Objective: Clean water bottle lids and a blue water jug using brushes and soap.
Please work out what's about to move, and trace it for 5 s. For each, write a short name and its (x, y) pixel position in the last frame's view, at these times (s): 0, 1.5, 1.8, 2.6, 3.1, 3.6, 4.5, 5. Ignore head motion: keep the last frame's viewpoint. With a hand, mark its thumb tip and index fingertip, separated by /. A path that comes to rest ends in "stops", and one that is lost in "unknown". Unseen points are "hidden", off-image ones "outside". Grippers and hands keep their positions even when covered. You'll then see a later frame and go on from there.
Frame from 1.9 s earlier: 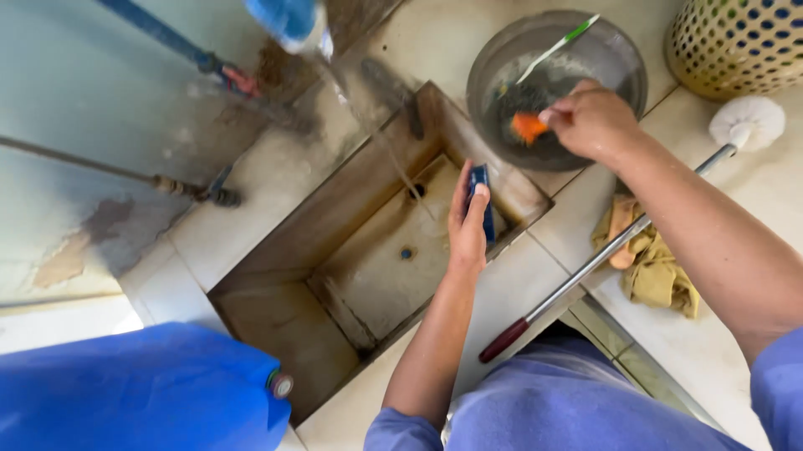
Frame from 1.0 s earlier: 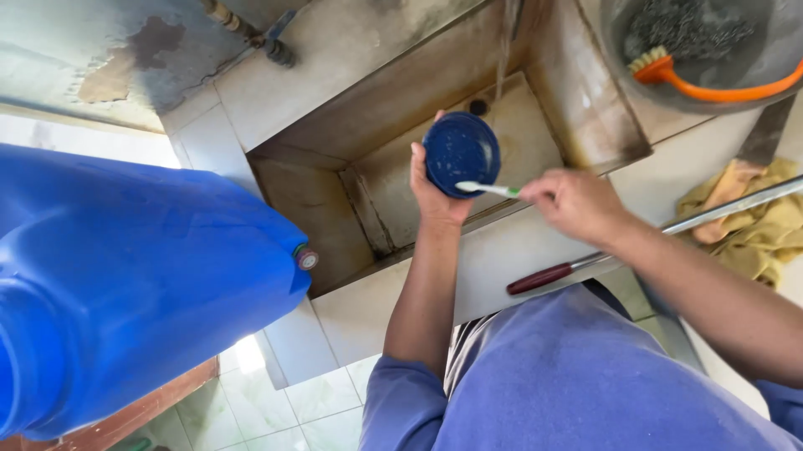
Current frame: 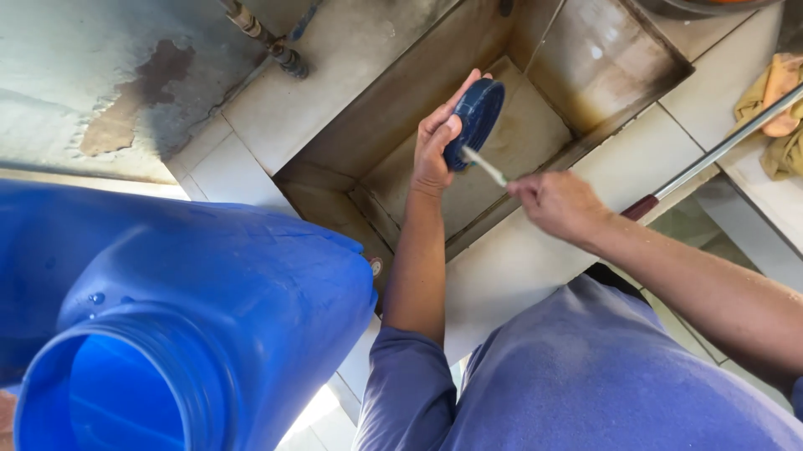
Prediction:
dark blue round lid: (476, 123) (543, 78) (558, 71) (593, 54) (675, 29) (605, 25) (549, 62) (522, 66)
green and white toothbrush: (501, 179) (605, 104) (598, 115) (648, 140) (688, 117) (702, 77) (614, 43) outside
left hand: (449, 120)/(471, 79) (521, 42)/(554, 9) (505, 39)/(552, 4) (544, 17)/outside outside outside (487, 36)/(520, 34) (512, 74)/(490, 60)
right hand: (523, 180)/(517, 179) (576, 124)/(566, 137) (559, 147)/(555, 154) (623, 144)/(627, 157) (688, 120)/(692, 127) (651, 100)/(659, 107) (583, 100)/(588, 87) outside

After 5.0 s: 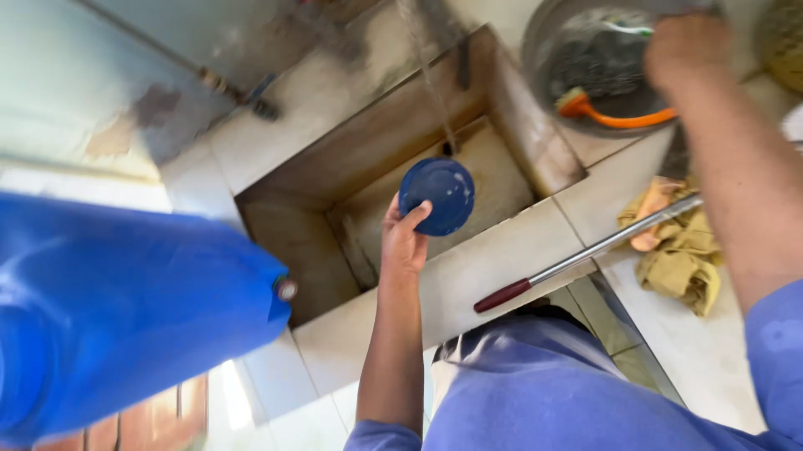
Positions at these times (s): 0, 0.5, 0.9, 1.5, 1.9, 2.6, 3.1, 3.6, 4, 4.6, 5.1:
dark blue round lid: (437, 195) (411, 213) (392, 202) (406, 195) (412, 192) (417, 172) (441, 151) (436, 167) (431, 184) (402, 178) (402, 179)
green and white toothbrush: (645, 30) (432, 190) (409, 222) (407, 215) (428, 208) (427, 181) (460, 149) (463, 155) (431, 165) (442, 158) (430, 159)
left hand: (426, 202)/(413, 187) (428, 219)/(422, 217) (369, 214)/(377, 200) (351, 199)/(386, 186) (363, 187)/(400, 180) (412, 198)/(417, 186) (431, 155)/(435, 154) (410, 144)/(402, 171) (395, 157)/(402, 158) (371, 156)/(368, 183) (354, 158)/(366, 162)
right hand: (653, 46)/(650, 44) (435, 208)/(448, 209) (416, 210)/(429, 211) (415, 206)/(435, 207) (427, 210)/(449, 209) (436, 175)/(463, 180) (465, 152)/(489, 162) (468, 157)/(491, 171) (437, 165)/(458, 168) (439, 163)/(456, 163) (425, 188)/(433, 175)

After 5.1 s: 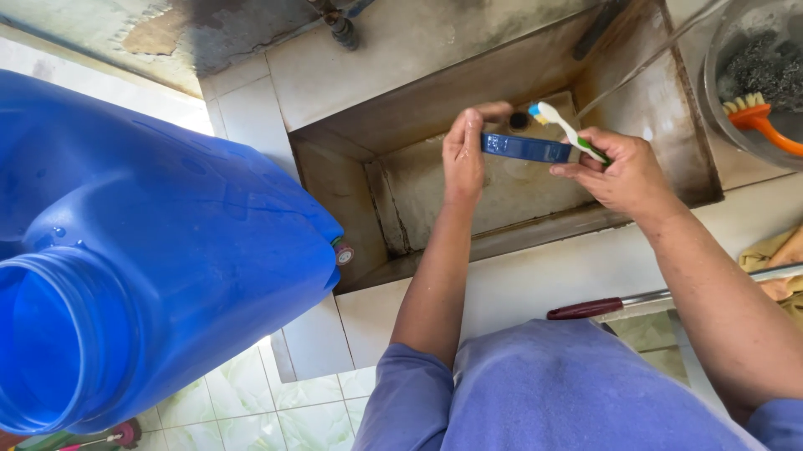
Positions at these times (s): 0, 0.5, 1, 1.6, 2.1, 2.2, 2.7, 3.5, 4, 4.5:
dark blue round lid: (527, 149) (523, 131) (523, 131) (542, 131) (537, 123) (538, 121) (554, 107) (556, 123) (562, 97) (560, 111)
green and white toothbrush: (572, 134) (581, 149) (630, 151) (623, 138) (619, 130) (625, 132) (643, 130) outside stops
left hand: (475, 107)/(487, 116) (492, 86)/(486, 114) (479, 88)/(486, 101) (504, 93)/(517, 95) (502, 100)/(520, 94) (504, 100)/(524, 92) (507, 107)/(555, 85) (523, 106)/(537, 104) (532, 101)/(537, 81) (515, 92)/(543, 87)
right hand: (552, 167)/(565, 153) (572, 164)/(577, 146) (615, 153)/(624, 157) (620, 147)/(624, 143) (620, 145)/(625, 148) (622, 143)/(626, 146) (638, 140)/(638, 141) (558, 53)/(555, 42) (556, 129)/(565, 127) (558, 163)/(558, 111)

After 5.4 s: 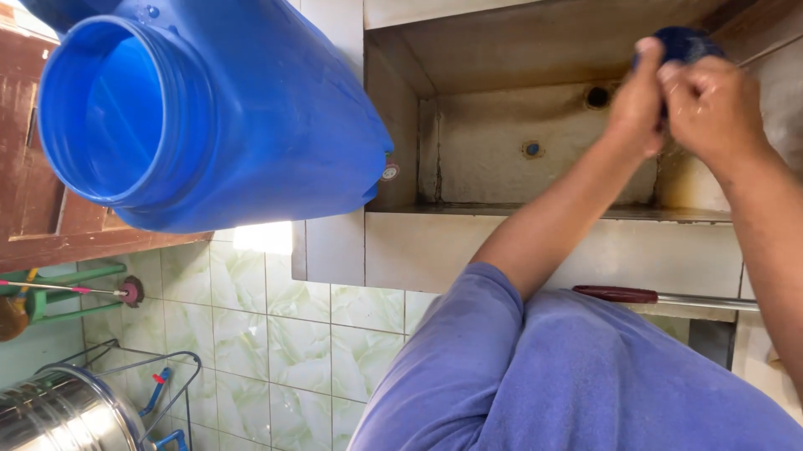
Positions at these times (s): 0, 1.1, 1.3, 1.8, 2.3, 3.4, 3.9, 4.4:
dark blue round lid: (681, 53) (717, 104) (695, 99) (681, 95) (670, 128) (645, 122) (667, 125) (632, 110)
left hand: (660, 46)/(684, 58) (666, 83)/(696, 89) (692, 89)/(715, 80) (645, 95)/(667, 91) (615, 88)/(666, 100) (610, 139)/(611, 100) (624, 96)/(640, 82) (707, 116)/(700, 64)
right hand: (698, 69)/(699, 86) (739, 50)/(728, 55) (725, 35)/(745, 18) (685, 60)/(723, 29) (680, 142)/(688, 145) (641, 180)/(631, 166) (643, 160)/(639, 115) (696, 100)/(670, 89)

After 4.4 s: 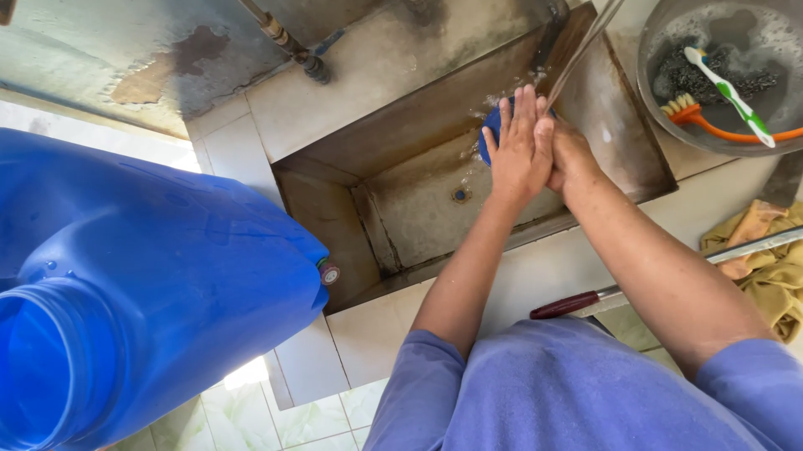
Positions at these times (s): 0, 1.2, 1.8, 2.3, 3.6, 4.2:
dark blue round lid: (497, 135) (516, 133) (542, 132) (553, 140) outside outside
left hand: (547, 120)/(523, 86) (504, 142)/(498, 116) (503, 110)/(513, 97) (527, 135)/(519, 108) outside outside
right hand: (535, 111)/(518, 108) (535, 172)/(519, 157) (562, 137)/(561, 130) (589, 128)/(586, 130) outside outside

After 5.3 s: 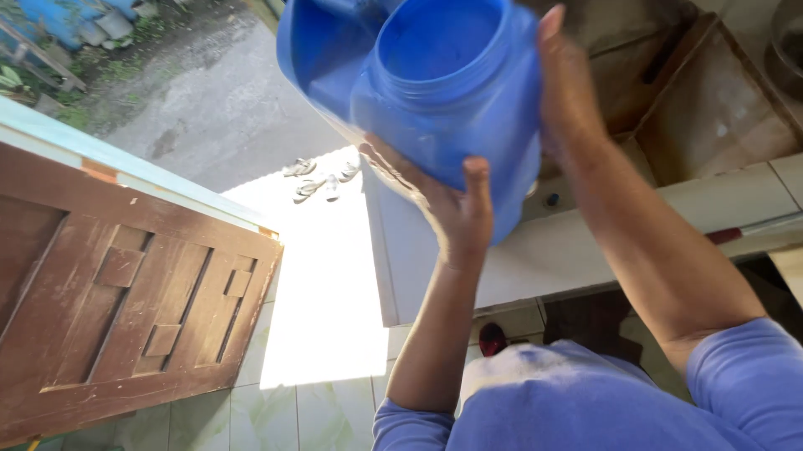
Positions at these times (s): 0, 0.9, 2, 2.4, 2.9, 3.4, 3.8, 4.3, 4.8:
blue water jug: (433, 106) (590, 191) (605, 171) (620, 163) (615, 175) (560, 185) (566, 198) (562, 202) (559, 193)
steel wool scrubber: outside outside outside outside outside outside (550, 137) (611, 154) (611, 153)
left hand: (475, 161)/(370, 140) (587, 188)/(574, 195) (630, 106)/(609, 112) (686, 118)/(644, 119) (689, 99)/(656, 115) (534, 123)/(533, 131) (517, 145)/(523, 172) (495, 159)/(508, 182) (494, 156)/(506, 181)
right hand: (559, 19)/(504, 33) (593, 114)/(582, 129) outside outside outside outside (565, 119)/(565, 103) (576, 141)/(573, 140) (583, 143)/(580, 138)

